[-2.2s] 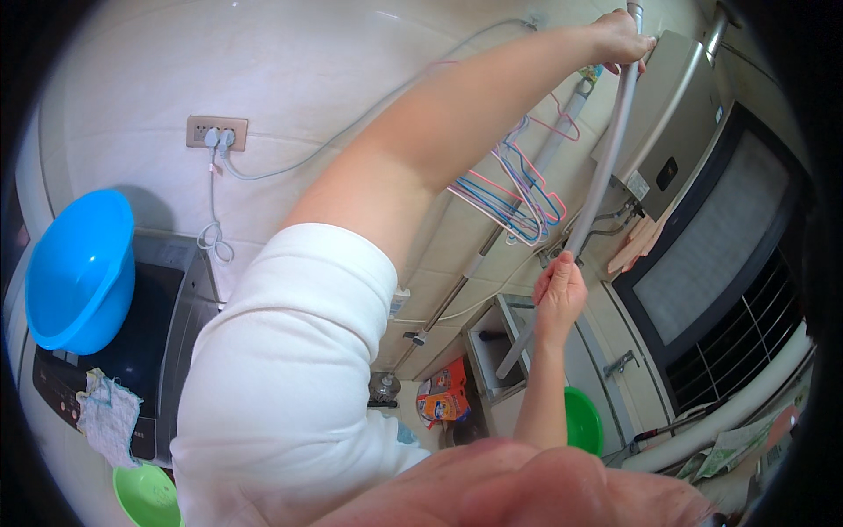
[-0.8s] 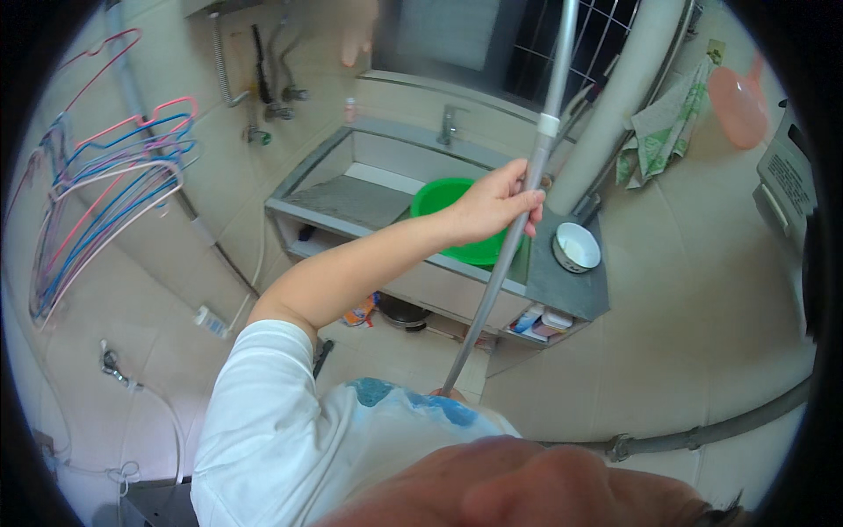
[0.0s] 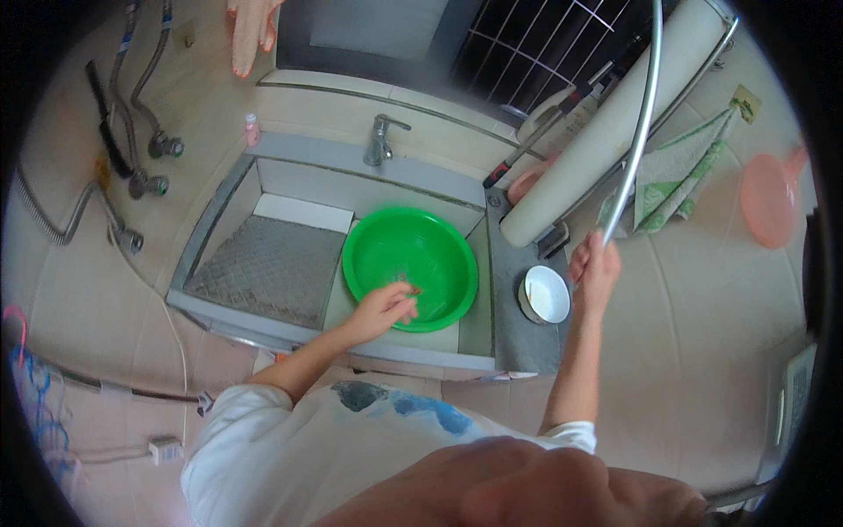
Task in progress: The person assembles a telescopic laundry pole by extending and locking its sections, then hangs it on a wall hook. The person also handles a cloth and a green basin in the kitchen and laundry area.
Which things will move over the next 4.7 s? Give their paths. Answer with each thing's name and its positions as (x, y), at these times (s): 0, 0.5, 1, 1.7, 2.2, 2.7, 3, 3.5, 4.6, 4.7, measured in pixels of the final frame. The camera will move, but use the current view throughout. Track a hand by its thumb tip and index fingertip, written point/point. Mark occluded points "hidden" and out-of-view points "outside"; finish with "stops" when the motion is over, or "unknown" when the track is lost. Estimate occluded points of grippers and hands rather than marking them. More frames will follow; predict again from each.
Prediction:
silver telescopic laundry pole: (645, 112) (625, 27) (617, 1) outside outside (613, 4) (611, 7) (567, 16) (571, 159) (561, 165)
left hand: (412, 304)/(418, 292) (360, 295)/(364, 285) (377, 296)/(377, 289) (371, 300)/(367, 292) (369, 302)/(366, 297) (367, 301)/(364, 298) (367, 301)/(364, 297) (372, 298)/(367, 291) (563, 184)/(573, 186) (561, 183)/(572, 195)
right hand: (598, 232)/(587, 245) (622, 60)/(617, 70) (617, 26)/(613, 33) (614, 1)/(615, 6) (612, 3)/(613, 8) (608, 29)/(604, 39) (604, 27)/(601, 35) (561, 46)/(554, 55) (448, 376)/(453, 388) (441, 392)/(449, 403)

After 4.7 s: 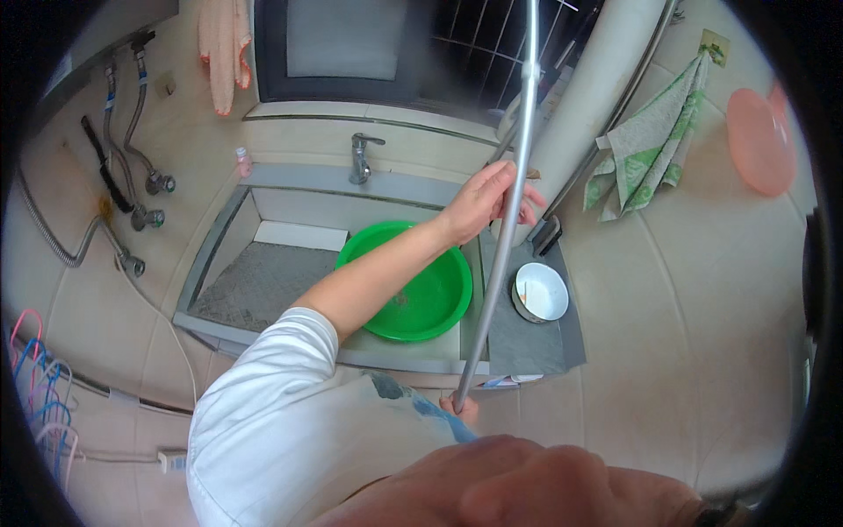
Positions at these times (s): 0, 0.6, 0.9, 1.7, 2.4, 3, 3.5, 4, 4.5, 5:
silver telescopic laundry pole: (523, 152) (512, 204) (465, 207) (424, 180) hidden hidden hidden hidden hidden hidden
red garment: hidden (393, 18) (376, 48) outside hidden hidden hidden hidden hidden hidden
left hand: (511, 166)/(530, 178) (468, 221)/(441, 176) outside (375, 69)/outside unknown
right hand: (437, 400)/(446, 410) (483, 405)/(484, 410) (466, 437)/(468, 438) (447, 434)/(447, 438) (353, 491)/(356, 482) outside outside unknown

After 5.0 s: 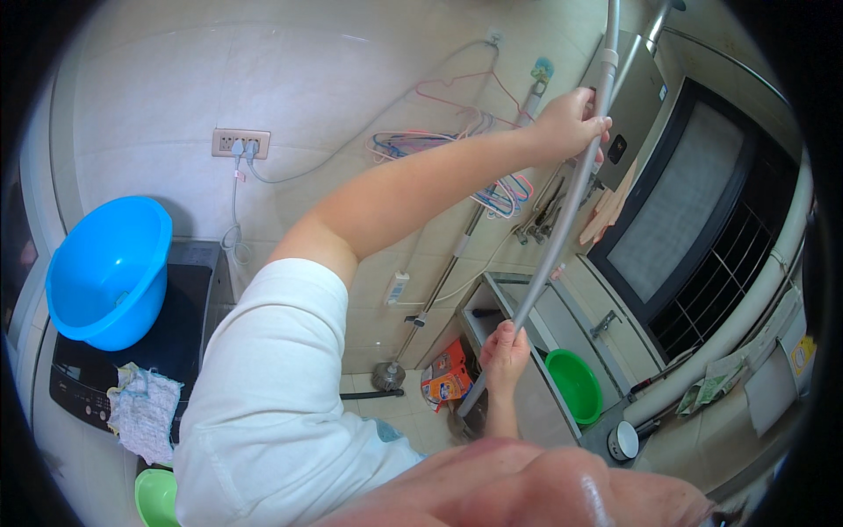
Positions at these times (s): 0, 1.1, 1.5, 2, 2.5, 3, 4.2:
silver telescopic laundry pole: (590, 152) (597, 166) (637, 185) (626, 185) (616, 184) (598, 188) (618, 145)
left hand: (608, 122)/(603, 113) (615, 152)/(606, 133) (647, 202)/(641, 177) (638, 201)/(631, 177) (625, 198)/(618, 174) (606, 219)/(604, 186) (647, 113)/(629, 108)
right hand: (511, 323)/(498, 335) (510, 347)/(495, 360) (509, 367)/(492, 376) (507, 374)/(488, 385) (504, 378)/(484, 390) (488, 385)/(471, 398) (564, 265)/(550, 284)

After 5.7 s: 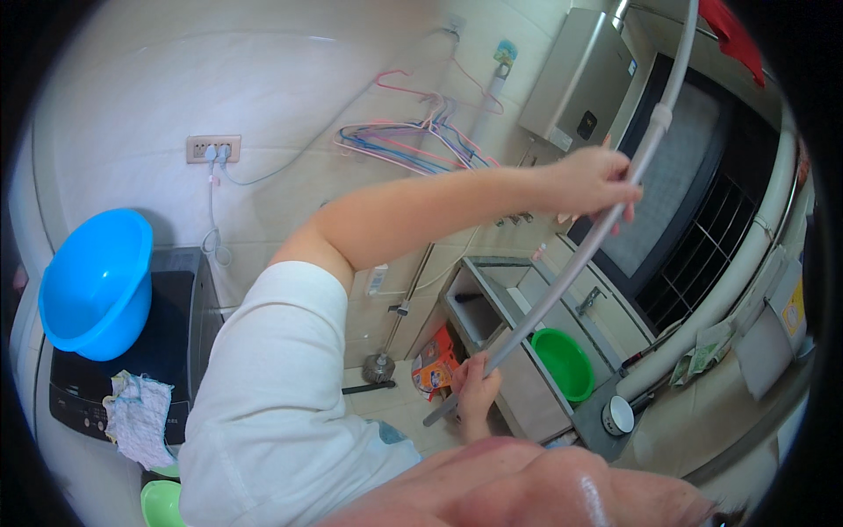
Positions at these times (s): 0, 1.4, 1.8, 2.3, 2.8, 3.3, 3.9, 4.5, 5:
silver telescopic laundry pole: (635, 171) (574, 118) (582, 115) (586, 116) (616, 114) (582, 129) (601, 227) (590, 329) (563, 366)
left hand: (637, 194)/(630, 200) (598, 67)/(596, 73) (605, 18)/(611, 30) (606, 45)/(605, 52) outside (597, 109)/(592, 106) (563, 275)/(568, 264) (562, 353)/(564, 354) (584, 339)/(583, 345)
right hand: (479, 352)/(471, 369) (508, 260)/(498, 279) (538, 228)/(530, 249) (535, 245)/(527, 265) (591, 184)/(581, 209) (504, 275)/(503, 292) (426, 368)/(423, 380) (458, 441)/(453, 452) (491, 438)/(487, 449)

